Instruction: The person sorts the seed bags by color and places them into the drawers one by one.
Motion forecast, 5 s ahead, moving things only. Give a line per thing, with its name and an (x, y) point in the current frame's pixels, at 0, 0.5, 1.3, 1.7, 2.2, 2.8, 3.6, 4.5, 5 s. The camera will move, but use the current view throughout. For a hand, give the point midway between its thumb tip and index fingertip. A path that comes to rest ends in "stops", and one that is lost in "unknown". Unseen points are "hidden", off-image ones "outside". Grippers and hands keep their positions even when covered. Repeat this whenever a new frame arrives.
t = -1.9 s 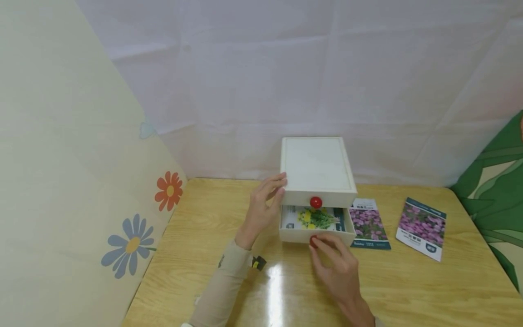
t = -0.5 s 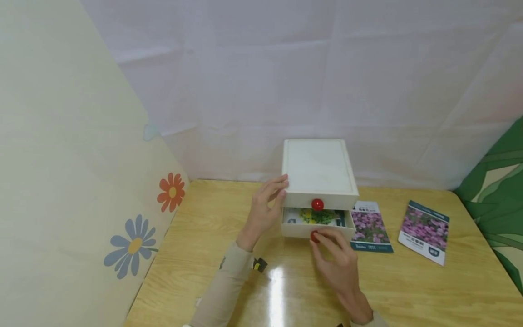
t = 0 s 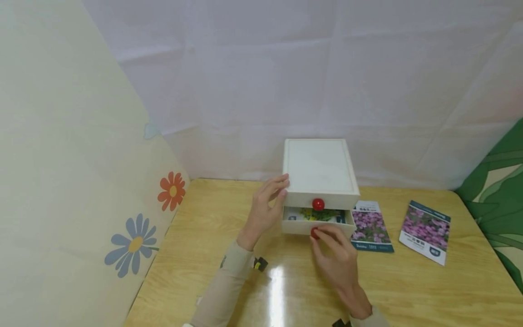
white middle drawer with red knob: (319, 225) (319, 223) (318, 219) (317, 218) stops
right hand: (316, 237) (316, 234) (315, 230) (315, 228) (315, 226) (314, 226) (314, 224) stops

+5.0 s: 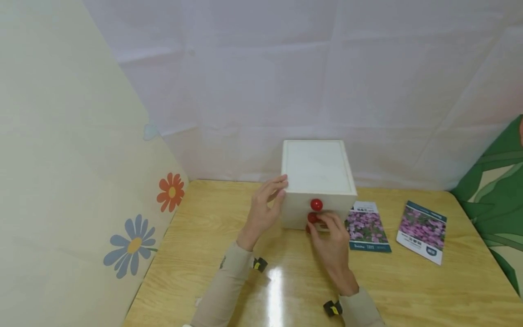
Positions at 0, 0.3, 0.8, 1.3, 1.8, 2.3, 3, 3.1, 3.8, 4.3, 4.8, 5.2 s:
right hand: (316, 223) (317, 224) (317, 228) (313, 231) (313, 231) (313, 231) (313, 232) (313, 232) (314, 233) (314, 233) (314, 235) (314, 238)

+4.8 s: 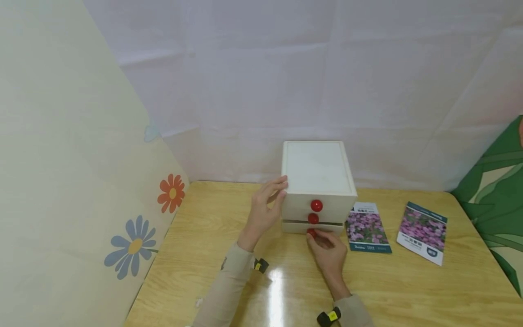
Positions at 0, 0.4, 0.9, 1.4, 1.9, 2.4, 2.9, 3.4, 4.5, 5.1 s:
white bottom drawer with red knob: (312, 228) (313, 229) (313, 230) (314, 232) (314, 233) (313, 235) (312, 236) (313, 237) (313, 242) (314, 246)
right hand: (314, 236) (315, 239) (315, 241) (315, 244) (315, 247) (315, 251) (315, 256) (316, 257) (316, 268) (317, 277)

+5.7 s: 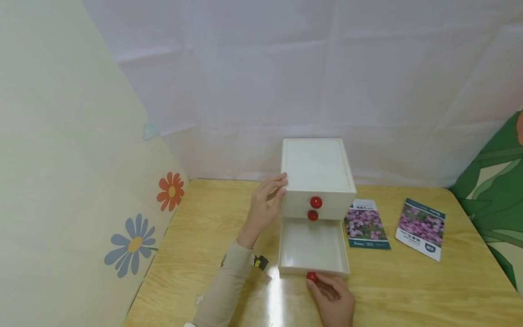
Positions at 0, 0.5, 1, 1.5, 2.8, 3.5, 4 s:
left hand: (289, 187) (289, 187) (289, 188) (289, 188) (291, 207) (327, 233) (347, 239)
right hand: (315, 283) (316, 290) (316, 291) (317, 287) (347, 277) (373, 242) (385, 215)

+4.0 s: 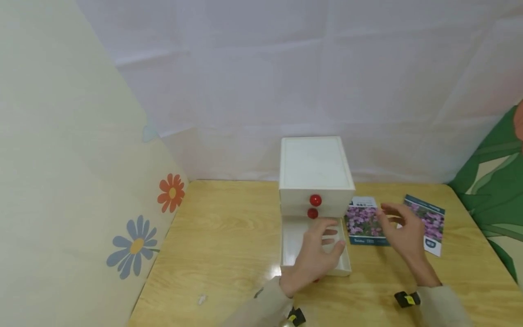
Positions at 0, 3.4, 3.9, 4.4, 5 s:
purple flower seed packet: (365, 221) (378, 225) (381, 226) (385, 229) (380, 229)
right hand: (385, 211) (384, 204) (388, 202) (391, 203) (396, 204)

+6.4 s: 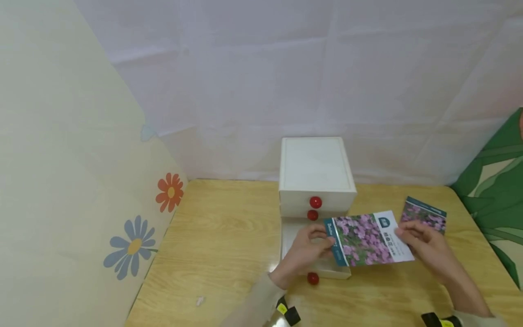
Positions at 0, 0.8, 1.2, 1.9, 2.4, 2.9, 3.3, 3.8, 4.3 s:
purple flower seed packet: (368, 239) (346, 244) (336, 246) (322, 245) (317, 243) (314, 237) (313, 237) (313, 233) (312, 231)
left hand: (337, 241) (314, 243) (305, 245) (293, 248) (288, 247) (286, 242) (285, 241) (286, 238) (286, 236)
right hand: (400, 233) (381, 244) (375, 253) (357, 253) (349, 254) (348, 248) (347, 247) (346, 240) (344, 236)

